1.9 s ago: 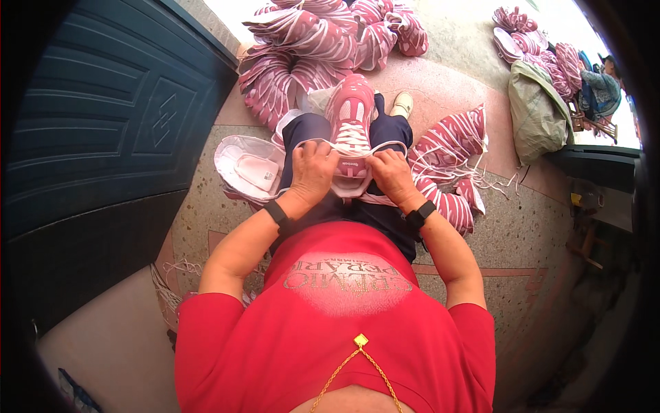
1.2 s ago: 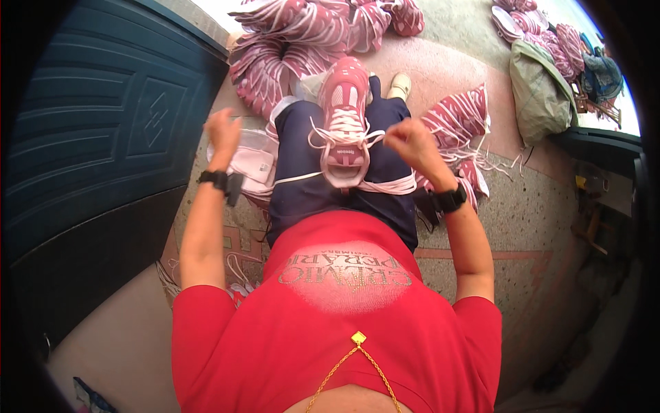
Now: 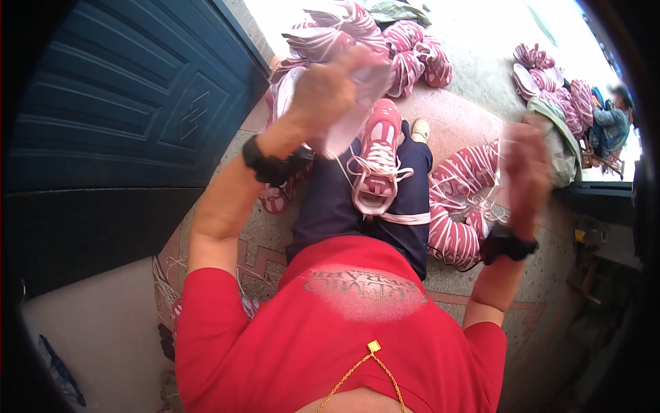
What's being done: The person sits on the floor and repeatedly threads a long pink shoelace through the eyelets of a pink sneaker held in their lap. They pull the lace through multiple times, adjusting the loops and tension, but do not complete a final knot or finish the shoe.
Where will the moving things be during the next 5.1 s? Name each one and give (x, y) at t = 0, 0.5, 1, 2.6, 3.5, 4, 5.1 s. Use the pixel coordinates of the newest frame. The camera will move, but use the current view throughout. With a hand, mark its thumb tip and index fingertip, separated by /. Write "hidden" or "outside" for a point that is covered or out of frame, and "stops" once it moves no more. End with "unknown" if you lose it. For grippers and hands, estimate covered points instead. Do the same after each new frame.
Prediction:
pink sneaker upper, unlaced: (353, 101) (364, 126) (390, 158) (375, 151) (382, 163) stops
long pink shoelace: hidden hidden hidden hidden (466, 148) (406, 112) (427, 141)
nested stack of pink shoe uppers: (285, 119) (279, 139) (291, 127) (256, 174) stops
left hand: (350, 79)/(369, 47) (304, 135)/(305, 124) (326, 182)/(334, 158) (366, 205)/(374, 193) (367, 176)/(361, 173) (384, 152)/(408, 169) (398, 147)/(400, 160)
right hand: (507, 146)/(505, 126) (349, 141)/(350, 149) (420, 170)/(413, 179) (391, 170)/(400, 170) (500, 77)/(481, 57) (398, 170)/(396, 180) (499, 124)/(496, 125)

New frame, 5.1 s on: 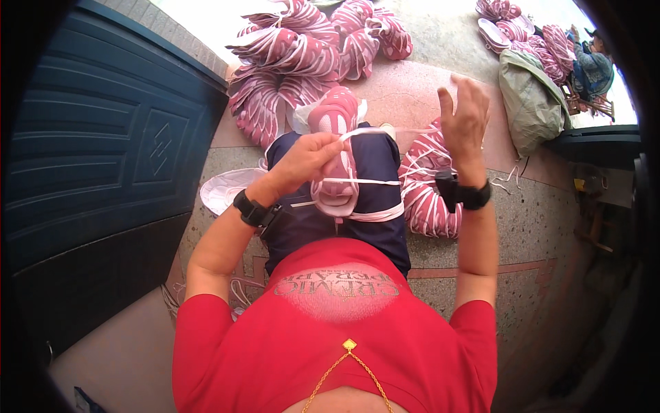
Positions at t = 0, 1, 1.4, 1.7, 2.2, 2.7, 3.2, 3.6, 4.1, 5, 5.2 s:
long pink shoelace: (371, 131) (345, 106) (339, 137) (338, 139) (339, 138) (338, 138) (334, 138) (334, 133) (330, 141) stops
left hand: (341, 145)/(346, 157) (318, 125)/(321, 117) (329, 145)/(331, 130) (330, 146)/(331, 130) (327, 141)/(338, 121) (325, 140)/(335, 122) (324, 138)/(333, 120) (325, 141)/(336, 120) (214, 105)/(213, 106) (115, 137)/(112, 123) (266, 112)/(269, 111)
right hand: (453, 92)/(452, 93) (460, 79)/(452, 68) (351, 140)/(351, 141) (347, 140)/(350, 144) (343, 141)/(348, 144) (345, 140)/(348, 147) (337, 143)/(337, 151) (335, 140)/(335, 134) (381, 143)/(384, 138) unknown

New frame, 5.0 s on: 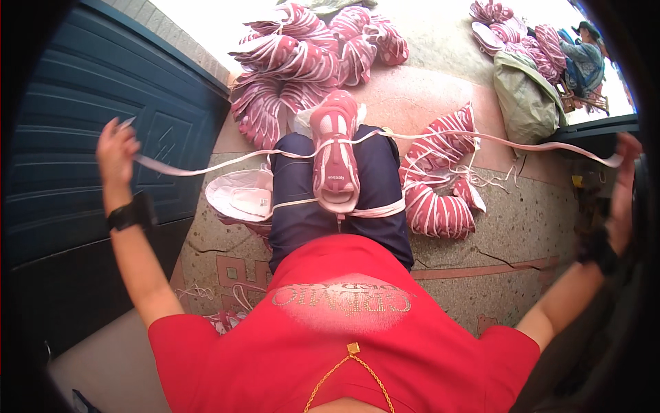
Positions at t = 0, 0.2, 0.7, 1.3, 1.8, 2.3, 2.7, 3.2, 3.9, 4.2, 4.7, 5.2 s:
long pink shoelace: (336, 141) (336, 140) (346, 138) (342, 139) (345, 139) (347, 139) (328, 143) (323, 138) (329, 131) (330, 139) (324, 144) (323, 143)
left hand: (123, 134)/(120, 121) (272, 111)/(274, 111) (345, 133)/(347, 140) (338, 128)/(340, 130) (342, 146)/(336, 142) (343, 149)/(339, 147) (322, 147)/(317, 154) (317, 144)/(318, 149) (321, 138)/(318, 136) (326, 144)/(320, 140) (321, 147)/(323, 143) (321, 148)/(325, 141)

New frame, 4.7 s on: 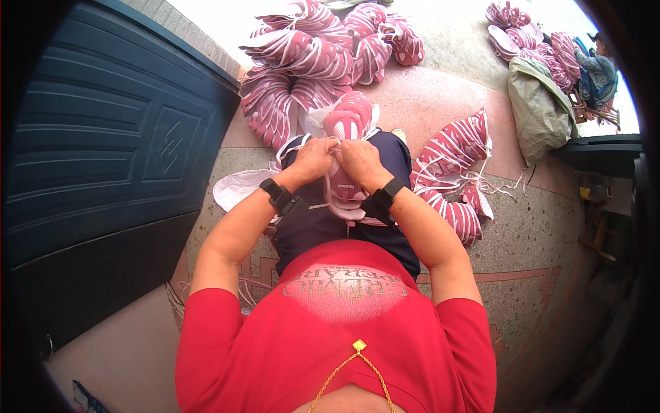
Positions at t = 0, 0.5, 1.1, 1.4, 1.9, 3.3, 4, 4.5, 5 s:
long pink shoelace: (336, 148) (336, 147) (363, 156) (361, 137) (352, 141) (461, 118) (466, 120) (471, 119) (475, 119)
left hand: (334, 152)/(335, 147) (333, 152)/(337, 145) (362, 173)/(364, 168) (358, 143)/(360, 144) (352, 148)/(353, 146) (345, 121)/(340, 121) (364, 142)/(357, 139) (359, 121)/(357, 119) (335, 140)/(342, 131)
right hand: (338, 153)/(345, 154) (344, 154)/(345, 153) (374, 160)/(370, 170) (375, 137)/(360, 139) (357, 140)/(346, 138) unknown

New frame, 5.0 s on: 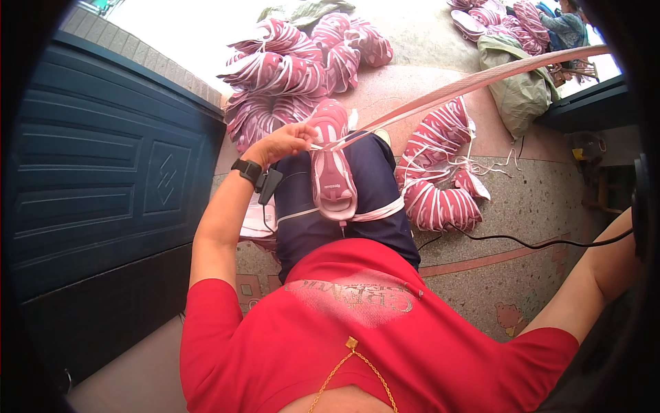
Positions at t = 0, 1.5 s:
long pink shoelace: (438, 97) (420, 67)
left hand: (314, 147)/(320, 137) (295, 125)/(301, 132)
right hand: (627, 140)/(623, 136) (623, 121)/(619, 116)

